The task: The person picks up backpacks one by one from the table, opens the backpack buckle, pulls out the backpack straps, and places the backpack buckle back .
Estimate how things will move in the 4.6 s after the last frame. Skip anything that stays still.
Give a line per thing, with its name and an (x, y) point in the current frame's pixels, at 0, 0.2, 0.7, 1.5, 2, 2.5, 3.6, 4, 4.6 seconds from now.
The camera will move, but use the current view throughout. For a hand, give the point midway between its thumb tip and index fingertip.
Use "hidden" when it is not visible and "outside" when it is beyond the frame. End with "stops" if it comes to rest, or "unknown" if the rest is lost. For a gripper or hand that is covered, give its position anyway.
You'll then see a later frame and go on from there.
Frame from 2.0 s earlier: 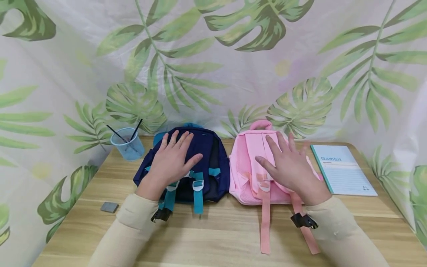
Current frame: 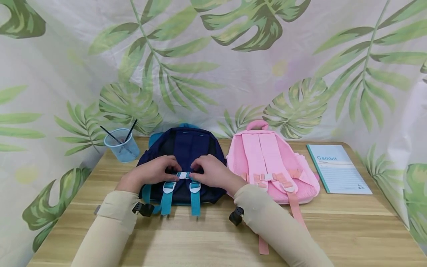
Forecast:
left hand: (174, 176) (174, 176) (174, 176) (174, 176) (173, 175) (172, 175) (171, 174) (167, 169) (164, 165)
right hand: (184, 171) (180, 174) (179, 176) (180, 176) (182, 171) (185, 169) (186, 171) (179, 171) (174, 170)

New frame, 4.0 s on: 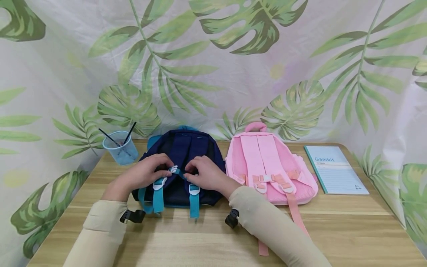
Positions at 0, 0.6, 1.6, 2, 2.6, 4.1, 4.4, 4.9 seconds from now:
right hand: (179, 172) (173, 171) (175, 162) (171, 165) (167, 164) (176, 167) (175, 167) (171, 165)

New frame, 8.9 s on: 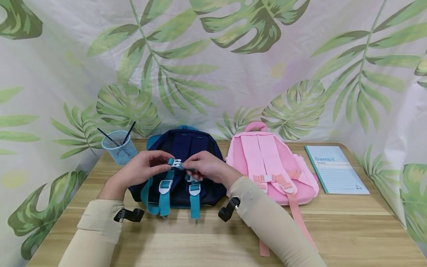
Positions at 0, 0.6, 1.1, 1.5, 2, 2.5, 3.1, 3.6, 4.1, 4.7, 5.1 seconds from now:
left hand: (166, 163) (166, 164) (169, 168) (170, 170) (171, 168) (168, 160) (168, 159) (169, 162) (172, 164) (173, 169) (173, 171)

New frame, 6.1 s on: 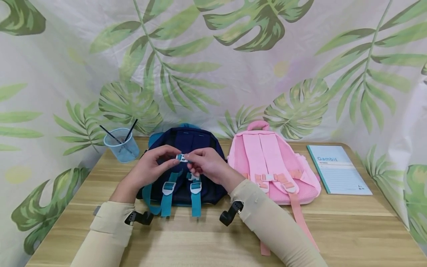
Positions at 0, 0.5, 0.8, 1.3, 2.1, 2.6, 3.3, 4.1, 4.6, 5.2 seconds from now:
left hand: (172, 157) (171, 155) (171, 155) (172, 156) (171, 157) (171, 157) (173, 171) (173, 175) stops
right hand: (178, 158) (179, 159) (178, 157) (177, 156) (177, 156) (178, 155) (180, 157) (185, 154) (186, 154) (195, 157)

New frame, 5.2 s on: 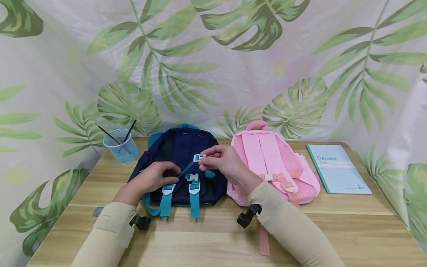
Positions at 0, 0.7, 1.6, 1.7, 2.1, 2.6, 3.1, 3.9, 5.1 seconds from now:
left hand: (172, 176) (173, 177) (173, 173) (173, 171) (198, 164) (239, 170) (254, 176) stops
right hand: (194, 158) (210, 169) (213, 173) (216, 171) (237, 168) (261, 173) (262, 176) (264, 177) (269, 174)

